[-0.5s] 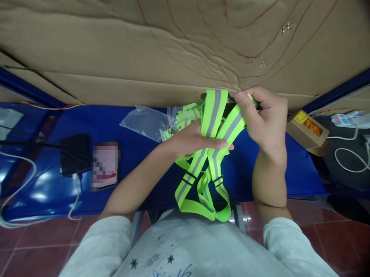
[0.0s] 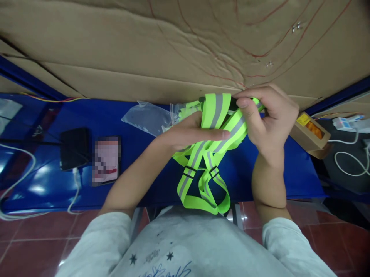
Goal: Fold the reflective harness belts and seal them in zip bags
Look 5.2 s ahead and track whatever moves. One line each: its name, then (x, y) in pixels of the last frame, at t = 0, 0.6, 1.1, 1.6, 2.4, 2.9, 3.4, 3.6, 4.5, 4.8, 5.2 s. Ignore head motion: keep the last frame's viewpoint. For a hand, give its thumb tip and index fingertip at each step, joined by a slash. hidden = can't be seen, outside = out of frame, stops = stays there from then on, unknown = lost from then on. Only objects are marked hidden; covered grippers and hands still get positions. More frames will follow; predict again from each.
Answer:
neon green reflective harness belt: (217, 138) (219, 133) (213, 140) (208, 139) (219, 126) (207, 135) (227, 123) (234, 118) (233, 124) (236, 122) (230, 127)
left hand: (232, 134)/(232, 124) (237, 141)/(235, 129) (230, 152)/(232, 150) (221, 145)/(221, 136) (234, 159)/(233, 152) unknown
right hand: (239, 98)/(233, 101) (238, 96)/(233, 91) (225, 105)/(224, 104) (208, 139)/(201, 108) (228, 100)/(218, 115) (204, 148)/(197, 109) (229, 106)/(227, 110) (237, 100)/(238, 112) (250, 94)/(245, 99) (250, 95)/(245, 95) (250, 98)/(239, 105)

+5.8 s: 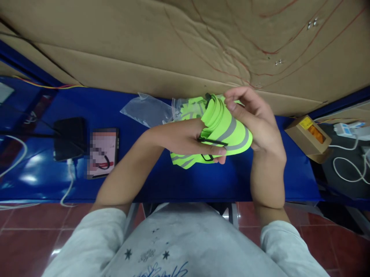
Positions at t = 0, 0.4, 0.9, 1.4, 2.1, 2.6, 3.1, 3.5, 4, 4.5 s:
neon green reflective harness belt: (221, 131) (219, 125) (229, 128) (229, 121) (254, 120) (227, 128) (227, 122) (242, 105) (236, 108) (255, 106)
left hand: (227, 155)/(223, 163) (235, 148)/(232, 152) (230, 155)/(229, 147) (230, 147)/(245, 131) (238, 167)/(239, 156) (233, 153)/(235, 146) (238, 118)/(240, 129) (238, 105)/(230, 103) (232, 113)/(220, 102) (233, 99)/(233, 102)
right hand: (230, 100)/(225, 101) (212, 137)/(213, 103) (254, 87)/(242, 97) (259, 78)/(244, 90) (278, 91)/(266, 83) (240, 95)/(226, 97) (226, 116)/(228, 87) (240, 103)/(251, 71) (236, 113)/(242, 73) (269, 109)/(272, 62)

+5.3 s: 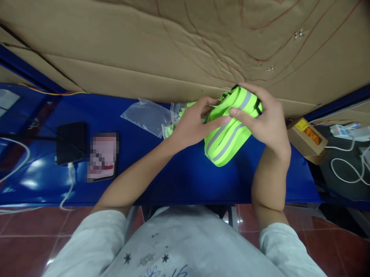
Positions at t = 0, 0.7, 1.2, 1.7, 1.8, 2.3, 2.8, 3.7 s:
neon green reflective harness belt: (231, 125) (225, 125) (225, 120) (223, 122) (222, 126) (225, 117) (215, 119) (219, 117)
left hand: (230, 118)/(223, 107) (220, 103)/(227, 117) (235, 139)/(234, 125) (223, 150)/(228, 142) (223, 153)/(226, 144) (224, 143)/(229, 120) (207, 143)/(204, 135) (221, 146)/(221, 136)
right hand: (229, 114)/(237, 85) (222, 106)/(229, 85) (214, 112)/(220, 88) (218, 114)/(222, 95) (218, 112)/(219, 102) (229, 100)/(213, 105) (223, 103)/(211, 110) (205, 121)/(211, 112)

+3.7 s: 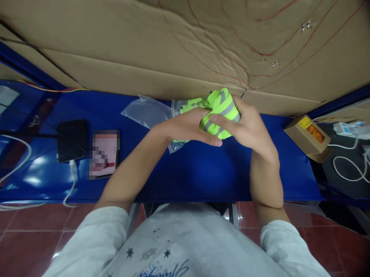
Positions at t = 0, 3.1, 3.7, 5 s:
neon green reflective harness belt: (221, 114) (202, 122) (206, 125) (204, 122)
clear plastic zip bag: (146, 112) (170, 124) (179, 110) (167, 97)
left hand: (224, 144)/(223, 133) (185, 112)/(187, 115) (196, 127)/(205, 112) (195, 114)/(200, 115)
right hand: (207, 118)/(213, 108) (195, 144)/(197, 107) (201, 138)/(200, 120) (201, 132)/(199, 105)

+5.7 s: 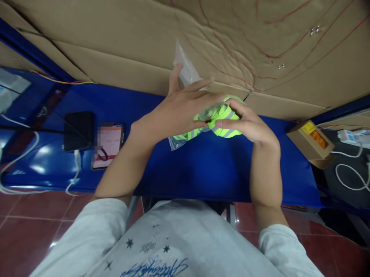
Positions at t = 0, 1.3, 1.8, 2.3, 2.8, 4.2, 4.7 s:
neon green reflective harness belt: (224, 121) (215, 117) (219, 115) (219, 122) (219, 118) (226, 130) (221, 131)
clear plastic zip bag: (191, 81) (173, 106) (204, 113) (207, 118) (202, 116) (212, 129) (211, 130)
left hand: (207, 118)/(228, 98) (210, 132)/(213, 100) (224, 126)/(222, 110) (225, 137)/(221, 120) (215, 137)/(218, 117) (224, 143)/(220, 129) (226, 141)/(220, 133)
right hand: (215, 124)/(218, 114) (211, 112)/(219, 105) (228, 97)/(226, 98) (231, 106)/(222, 112) (217, 118)/(216, 110) (229, 120)/(228, 122) (227, 116)/(224, 115)

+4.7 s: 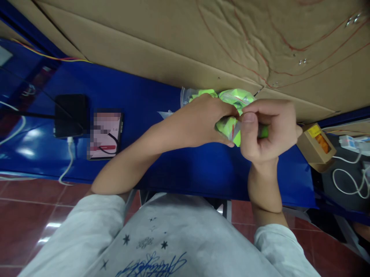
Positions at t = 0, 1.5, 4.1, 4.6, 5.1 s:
neon green reflective harness belt: (236, 129) (236, 122) (214, 126) (245, 121) (239, 115)
clear plastic zip bag: (224, 128) (209, 140) (227, 116) (252, 111) (245, 106)
left hand: (238, 141)/(231, 131) (248, 132)/(250, 115) (252, 114)/(263, 88) (249, 78)/(266, 76) (249, 68)/(271, 66)
right hand: (248, 114)/(245, 112) (262, 99)/(244, 95) unknown

